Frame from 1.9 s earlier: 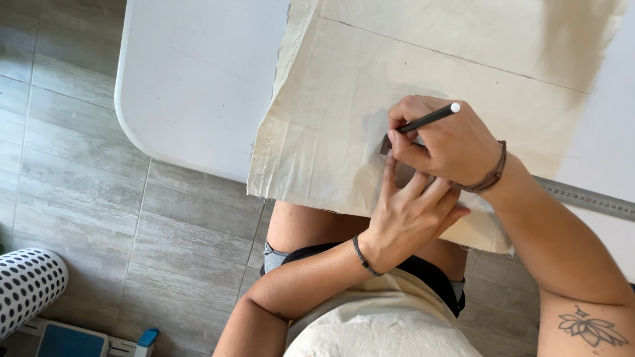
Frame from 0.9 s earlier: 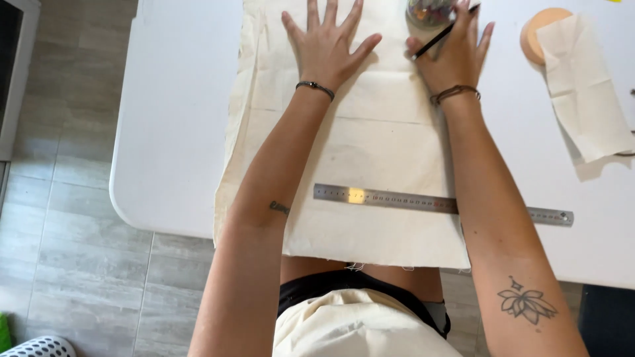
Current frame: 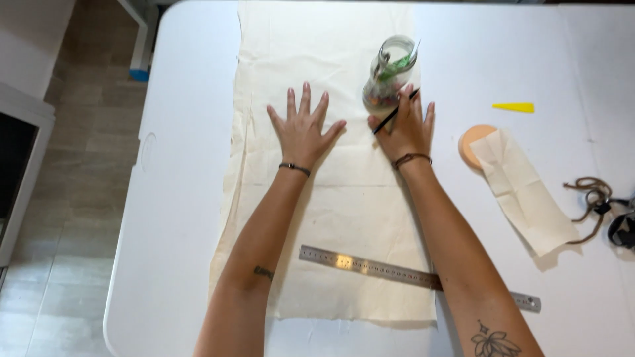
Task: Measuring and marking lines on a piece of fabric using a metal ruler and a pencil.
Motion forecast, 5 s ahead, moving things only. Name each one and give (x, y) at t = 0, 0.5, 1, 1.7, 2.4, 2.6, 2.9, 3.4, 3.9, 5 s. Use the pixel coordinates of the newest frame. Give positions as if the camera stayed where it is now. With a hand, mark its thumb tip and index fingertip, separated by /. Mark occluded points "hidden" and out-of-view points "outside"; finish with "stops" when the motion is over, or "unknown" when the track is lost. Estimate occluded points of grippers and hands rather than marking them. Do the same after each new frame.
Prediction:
black pen: (396, 111) (394, 95) (406, 136) (442, 288) (452, 294) (468, 292) (470, 291) stops
large cream fabric piece: (327, 139) (326, 130) (334, 210) stops
glass jar with plant cutting: (390, 75) (388, 58) (390, 58) hidden hidden hidden hidden hidden hidden hidden
left hand: (344, 122)/(327, 92) (346, 104)/(330, 79) (353, 160)/(345, 135) (364, 294)/(361, 271) (379, 313)/(374, 290) (380, 313)/(374, 291) (379, 312)/(374, 286) (378, 312)/(376, 284) (377, 311)/(379, 285) (380, 304)/(377, 283)
right hand: (367, 116)/(404, 87) (367, 99)/(398, 79) (390, 140)/(401, 120) (416, 282)/(417, 269) (427, 287)/(431, 283) (438, 289)/(448, 281) (439, 286)/(450, 282) (444, 281)/(455, 282) (447, 278)/(457, 281) (443, 280)/(460, 282)

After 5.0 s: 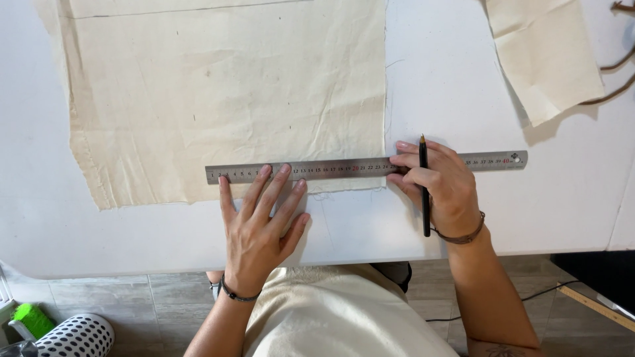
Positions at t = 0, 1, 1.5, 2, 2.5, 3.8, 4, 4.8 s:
black pen: (425, 185) (426, 184) (405, 178) (412, 192) (420, 182) (427, 180) (427, 182) (427, 186)
right hand: (389, 175)/(409, 177) (388, 173)/(408, 176) (371, 183)/(392, 169) (380, 181)/(396, 179) (381, 177)/(405, 175) (392, 172)/(408, 177) stops

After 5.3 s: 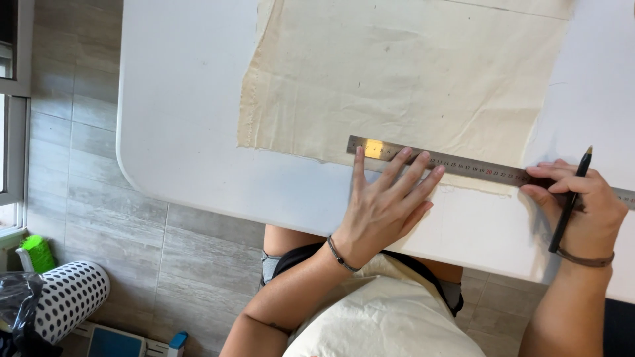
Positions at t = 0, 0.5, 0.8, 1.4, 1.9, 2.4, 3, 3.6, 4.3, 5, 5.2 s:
metal ruler: (496, 174) (513, 180) (493, 176) (492, 176) (504, 178) (501, 171) (500, 167) (502, 169) (503, 177) stops
black pen: (571, 199) (448, 154) (383, 120) (383, 128) (515, 135) (508, 155) (504, 158) (503, 158) (512, 176) (493, 192) (492, 193)
left hand: (432, 199)/(440, 169) (433, 197)/(436, 162) (429, 196)/(430, 172) (431, 198)/(429, 173) (433, 201)/(435, 167) (434, 198)/(438, 167) (435, 194)/(439, 165) (436, 196)/(440, 165) (436, 202)/(426, 166) stops
right hand: (525, 186)/(554, 188) (405, 145)/(402, 133) (350, 136)/(354, 133) (348, 139)/(352, 136) (463, 127)/(460, 123) (462, 148)/(462, 149) (457, 154)/(459, 150) (457, 153)/(458, 150) (462, 168)/(461, 161) (448, 179)/(450, 174) (447, 179)/(450, 175)

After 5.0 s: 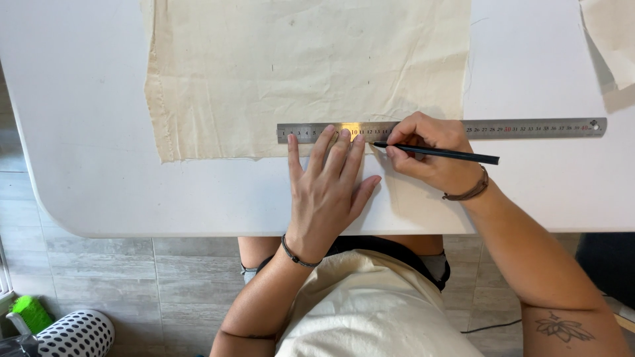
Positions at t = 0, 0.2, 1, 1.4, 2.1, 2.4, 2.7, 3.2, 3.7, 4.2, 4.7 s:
metal ruler: (440, 130) (440, 130) (439, 142) (434, 160) (342, 77) (351, 80) (358, 77) (357, 75) (357, 69) (360, 63) (360, 65)
black pen: (437, 152) (435, 153) (532, 140) (531, 187) (384, 146) outside outside outside stops
left hand: (378, 174)/(360, 138) (378, 174)/(361, 138) (377, 177)/(358, 148) (319, 181)/(290, 153) (365, 77)/outside (369, 64)/outside (368, 73)/outside (366, 89)/outside (367, 87)/outside (368, 73)/outside (369, 78)/outside
right hand: (390, 148)/(391, 142) (389, 149)/(391, 144) (485, 160)/(501, 122) (498, 189)/(500, 184) (365, 128)/(368, 99) outside outside outside outside outside outside

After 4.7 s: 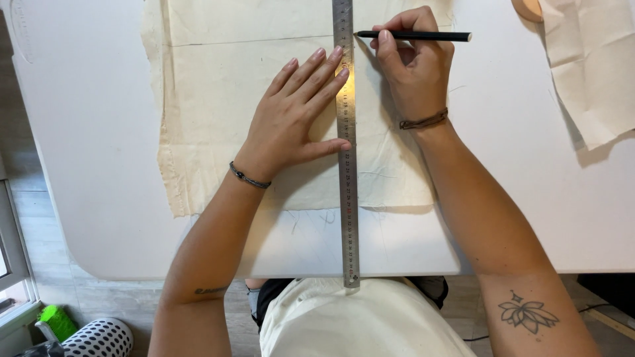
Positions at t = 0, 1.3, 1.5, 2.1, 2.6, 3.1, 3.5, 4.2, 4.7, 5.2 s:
metal ruler: (347, 137) (347, 140) (347, 140) (347, 140) (348, 140) (348, 141) (349, 141) (337, 148) (250, 163) (257, 169)
black pen: (413, 36) (411, 40) (410, 40) (411, 40) (411, 40) (399, 82) (402, 222) (387, 212) (382, 212) (301, 29)
left hand: (355, 148)/(350, 69) (355, 149)/(350, 70) (355, 149)/(350, 71) (357, 149)/(350, 71) (357, 151)/(350, 70) (357, 145)/(350, 70) (355, 145)/(351, 71) (340, 150)/(335, 78) (257, 166)/(240, 92) (265, 177)/(250, 98)
right hand: (384, 29)/(385, 32) (383, 34)/(382, 36) (383, 35)/(382, 35) (383, 35)/(382, 35) (383, 35)/(382, 37) (376, 75)/(375, 79) (379, 211)/(378, 200) (376, 207)/(369, 193) (367, 210)/(366, 190) (274, 30)/(269, 34)

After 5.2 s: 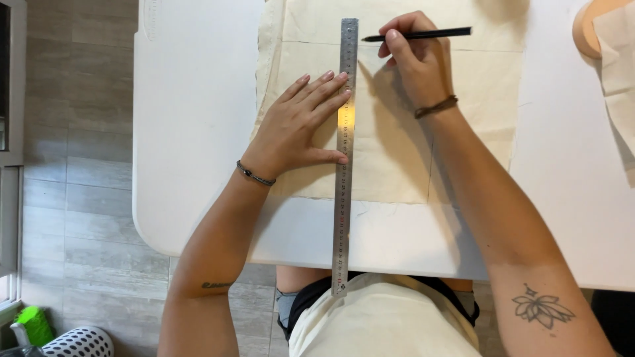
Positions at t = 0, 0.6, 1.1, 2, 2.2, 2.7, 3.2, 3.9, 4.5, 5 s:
metal ruler: (345, 156) (346, 153) (347, 149) (344, 148) (344, 147) (343, 150) (342, 150) (344, 149) (345, 149) (373, 159)
black pen: (417, 35) (409, 44) (409, 43) (406, 48) (405, 48) (396, 59) (391, 86) (383, 208) (389, 230) (405, 219)
left hand: (352, 164)/(351, 91) (350, 163)/(350, 87) (351, 160)/(350, 86) (351, 162)/(350, 88) (350, 162)/(350, 89) (351, 164)/(349, 90) (346, 164)/(347, 90) (345, 163)/(348, 90) (347, 163)/(349, 91) (347, 141)/(332, 86)
right hand: (393, 33)/(385, 37) (384, 41)/(388, 44) (384, 38)/(388, 43) (383, 43)/(385, 47) (382, 43)/(384, 47) (377, 49)/(383, 55) (373, 79)/(378, 82) (365, 195)/(370, 197) (370, 220)/(368, 213) (382, 218)/(393, 202)

